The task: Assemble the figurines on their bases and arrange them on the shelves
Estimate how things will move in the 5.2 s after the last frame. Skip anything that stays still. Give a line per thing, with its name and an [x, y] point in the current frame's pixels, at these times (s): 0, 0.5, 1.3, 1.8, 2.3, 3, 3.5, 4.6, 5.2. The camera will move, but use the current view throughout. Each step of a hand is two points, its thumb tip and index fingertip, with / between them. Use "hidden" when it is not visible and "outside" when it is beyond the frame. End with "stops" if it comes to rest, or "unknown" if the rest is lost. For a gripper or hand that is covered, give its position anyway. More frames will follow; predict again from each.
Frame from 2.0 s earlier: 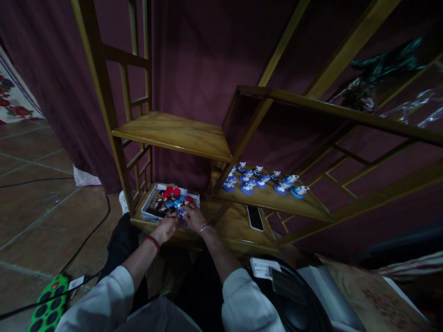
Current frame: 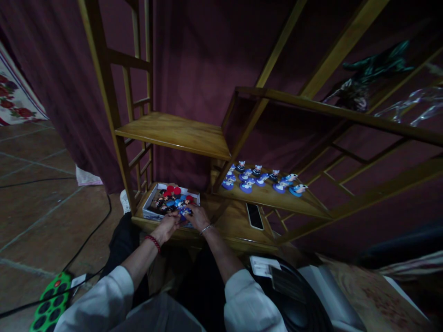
small white and purple figurine on a purple base: [185, 211] [187, 212] [193, 214] [209, 219] [231, 225] [268, 221] [281, 205] [275, 191] [273, 192]
left hand: [183, 218]/[180, 217] [184, 217]/[182, 215] [190, 218]/[191, 212] [205, 224]/[206, 219] [227, 231]/[229, 227] [266, 229]/[268, 224] [282, 215]/[289, 215] [272, 213]/[284, 203] [269, 211]/[278, 200]
right hand: [186, 214]/[183, 208] [188, 214]/[184, 207] [195, 219]/[195, 212] [209, 225]/[208, 222] [227, 234]/[226, 227] [264, 230]/[264, 218] [277, 213]/[276, 205] [271, 200]/[270, 190] [271, 200]/[272, 187]

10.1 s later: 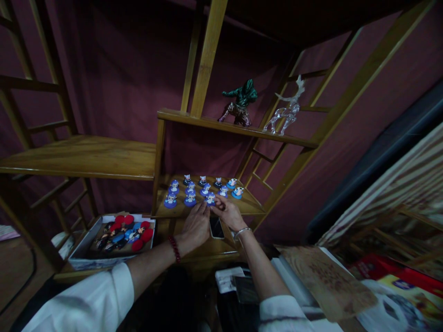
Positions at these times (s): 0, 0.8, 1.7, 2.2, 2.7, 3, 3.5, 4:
left hand: [207, 222]/[210, 207] [206, 222]/[210, 208] [205, 223]/[212, 209] [206, 224]/[211, 210] [202, 225]/[207, 211] [196, 228]/[206, 212] stops
right hand: [212, 208]/[213, 197] [212, 208]/[213, 197] [212, 208]/[213, 197] [213, 208]/[213, 197] [221, 199]/[220, 192] [207, 186]/[203, 179] [192, 187]/[187, 179] [191, 189]/[184, 181]

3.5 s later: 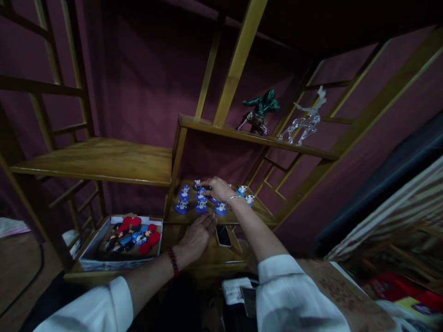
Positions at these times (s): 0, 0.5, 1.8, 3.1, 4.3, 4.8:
right hand: [204, 193]/[198, 185] [202, 196]/[195, 187] [200, 195]/[194, 186] [203, 205]/[198, 202] [202, 205]/[197, 202] [204, 205]/[198, 196]

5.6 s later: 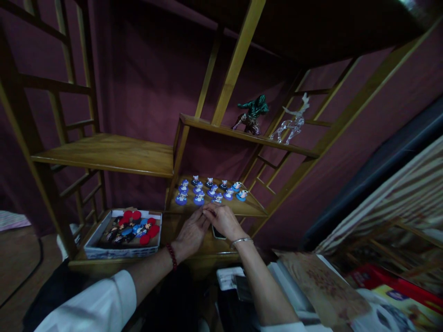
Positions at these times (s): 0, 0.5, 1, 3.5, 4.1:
left hand: [208, 227]/[216, 217] [189, 243]/[197, 238] [148, 254]/[158, 246] [136, 245]/[142, 240] [138, 237]/[142, 230]
right hand: [206, 211]/[202, 210] [188, 227]/[184, 226] [154, 238]/[147, 237] [143, 237]/[139, 231] [143, 236]/[142, 229]

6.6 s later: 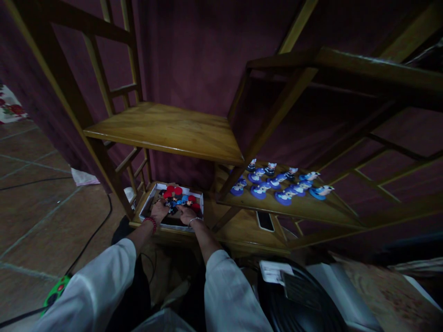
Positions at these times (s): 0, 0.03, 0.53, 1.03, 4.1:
small dark and white figurine without a base: [172, 208] [172, 208] [171, 208] [174, 208] [197, 211]
right hand: [181, 216]/[175, 207] [181, 216]/[175, 207] [180, 216]/[174, 209] [178, 214]/[175, 207] [197, 212]/[196, 207]

